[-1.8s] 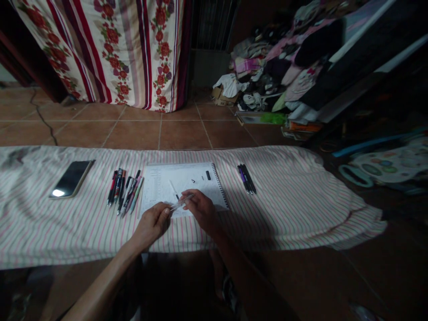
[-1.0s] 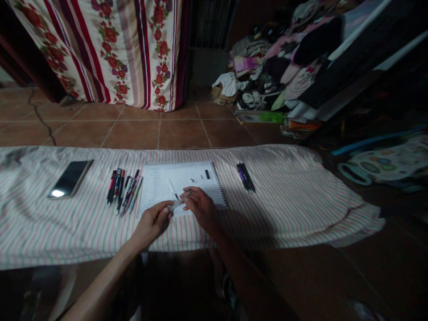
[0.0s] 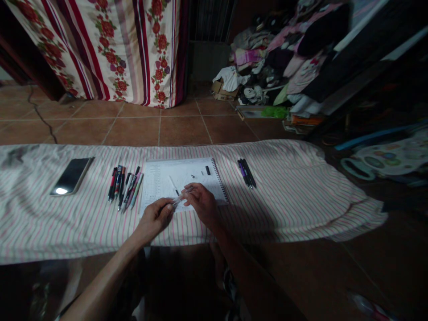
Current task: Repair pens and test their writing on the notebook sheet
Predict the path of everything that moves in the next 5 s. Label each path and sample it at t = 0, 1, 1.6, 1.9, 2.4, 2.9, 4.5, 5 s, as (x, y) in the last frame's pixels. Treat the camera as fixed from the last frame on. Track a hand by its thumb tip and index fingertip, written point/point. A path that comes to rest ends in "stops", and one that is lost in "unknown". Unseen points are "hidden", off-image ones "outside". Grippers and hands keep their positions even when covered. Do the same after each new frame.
clear pen barrel: (175, 202) (176, 203) (178, 205) (177, 204) (175, 208) (175, 209) (75, 287) (62, 287)
left hand: (173, 206)/(177, 206) (174, 206)/(177, 205) (179, 207)/(179, 206) (176, 207)/(179, 208) (172, 212)/(176, 214) (170, 214)/(174, 214) outside/(99, 304) outside/(80, 302)
right hand: (185, 194)/(186, 189) (185, 195)/(186, 189) (186, 197)/(186, 192) (185, 198)/(185, 195) (184, 206)/(184, 207) (183, 207)/(185, 211) unknown

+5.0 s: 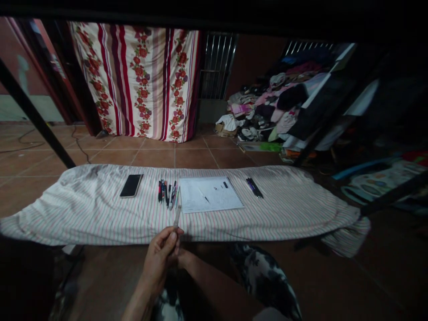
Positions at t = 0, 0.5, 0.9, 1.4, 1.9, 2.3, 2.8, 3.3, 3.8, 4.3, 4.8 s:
clear pen barrel: (177, 218) (170, 225) (207, 234) (266, 288) (277, 291) (280, 299) (281, 311) (282, 314) outside outside (276, 314)
left hand: (178, 231)/(181, 232) (173, 238)/(176, 238) (210, 253)/(213, 254) (279, 311)/(264, 291) (287, 311)/(280, 302) (285, 314)/(282, 305) outside/(284, 312) outside outside outside outside/(274, 308)

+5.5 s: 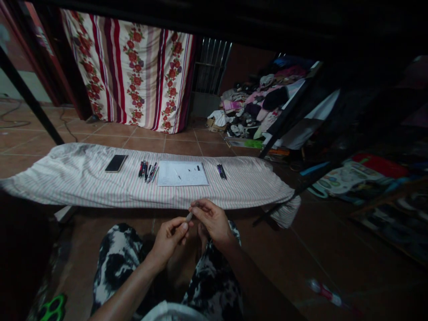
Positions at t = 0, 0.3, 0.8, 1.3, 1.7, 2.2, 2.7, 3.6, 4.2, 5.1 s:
clear pen barrel: (189, 218) (183, 212) (171, 201) (170, 196) (173, 197) (176, 196) (175, 196) (181, 206) (183, 209) (183, 209)
pen ink refill: (178, 175) (178, 175) (178, 175) (178, 175) (177, 173) hidden hidden (201, 182) (203, 188) (203, 189)
left hand: (190, 223)/(194, 225) (185, 218)/(188, 218) (172, 205)/(176, 207) (171, 199)/(176, 200) (172, 200)/(177, 202) (174, 199)/(178, 202) (174, 198)/(180, 202) (180, 211)/(182, 208) (184, 213)/(185, 208) (184, 214)/(185, 209)
right hand: (193, 208)/(192, 205) (189, 203)/(185, 198) (187, 184)/(187, 185) (184, 178)/(182, 178) (179, 175)/(181, 175) (180, 174)/(180, 175) (184, 167)/(184, 166) (207, 175)/(202, 175) (208, 181)/(202, 181) (208, 182)/(202, 182)

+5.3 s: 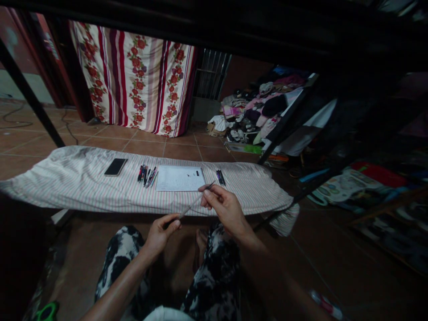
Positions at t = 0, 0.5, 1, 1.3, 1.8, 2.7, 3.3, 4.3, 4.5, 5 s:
clear pen barrel: (181, 217) (181, 218) (184, 220) (184, 222) (185, 215) (180, 199) (178, 199) (180, 198) (181, 197) (174, 199)
pen ink refill: (199, 198) (196, 200) (191, 211) (187, 218) (188, 210) (181, 194) (179, 194) (182, 193) (183, 193) (176, 194)
small clear pen tip section: (194, 173) (194, 173) (194, 173) (194, 173) (194, 173) (194, 173) hidden hidden (198, 166) (203, 165)
left hand: (181, 222)/(182, 216) (181, 224)/(183, 219) (184, 225)/(188, 221) (185, 228)/(189, 222) (187, 221)/(190, 217) (181, 203)/(182, 202) (178, 200)/(180, 202) (180, 199)/(183, 202) (181, 200)/(183, 203) (176, 204)/(177, 204)
right hand: (204, 191)/(199, 192) (200, 195)/(195, 196) (192, 207)/(185, 205) (192, 211)/(186, 204) (192, 202)/(186, 202) (200, 183)/(199, 183) (198, 174)/(197, 176) unknown

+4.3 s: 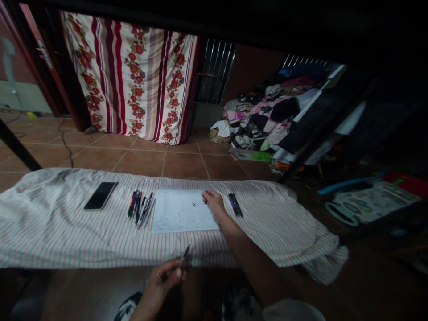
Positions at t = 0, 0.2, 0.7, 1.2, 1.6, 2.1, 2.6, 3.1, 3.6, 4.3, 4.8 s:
clear pen barrel: (183, 260) (184, 261) (173, 275) (205, 307) (207, 312) (207, 316) (206, 313) (206, 318) outside outside outside
pen ink refill: (185, 254) (186, 255) (176, 266) (209, 293) (211, 297) (211, 301) (210, 298) (210, 305) (212, 308) hidden hidden
small clear pen tip section: hidden (207, 199) (219, 216) (228, 254) (226, 272) (226, 280) (224, 277) (222, 285) (225, 302) outside outside
left hand: (183, 269)/(188, 265) (184, 273)/(188, 268) (175, 294)/(177, 280) outside/(209, 314) outside/(212, 317) outside outside outside outside outside outside

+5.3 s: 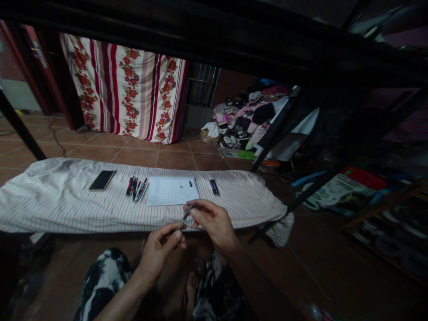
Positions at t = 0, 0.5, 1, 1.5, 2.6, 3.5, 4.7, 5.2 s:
clear pen barrel: (182, 223) (182, 224) (177, 218) (169, 216) (171, 213) (173, 228) (177, 233) (177, 234)
small clear pen tip section: (188, 210) (188, 211) (182, 207) (173, 206) (173, 205) (178, 215) (184, 219) (185, 221)
black pen grip sleeve: (191, 184) (191, 184) (191, 184) (191, 184) (194, 179) (192, 194) (192, 207) (191, 210)
left hand: (183, 232)/(187, 227) (183, 232)/(187, 227) (177, 226)/(179, 223) (169, 220)/(172, 218) (170, 215)/(174, 217) (174, 235)/(177, 231) (179, 240)/(181, 234) (178, 241)/(181, 237)
right hand: (190, 211)/(187, 205) (190, 212)/(187, 206) (192, 202)/(187, 197) (196, 194)/(193, 192) (193, 183)/(191, 182) (194, 197)/(190, 192) (195, 210)/(184, 198) (194, 213)/(183, 201)

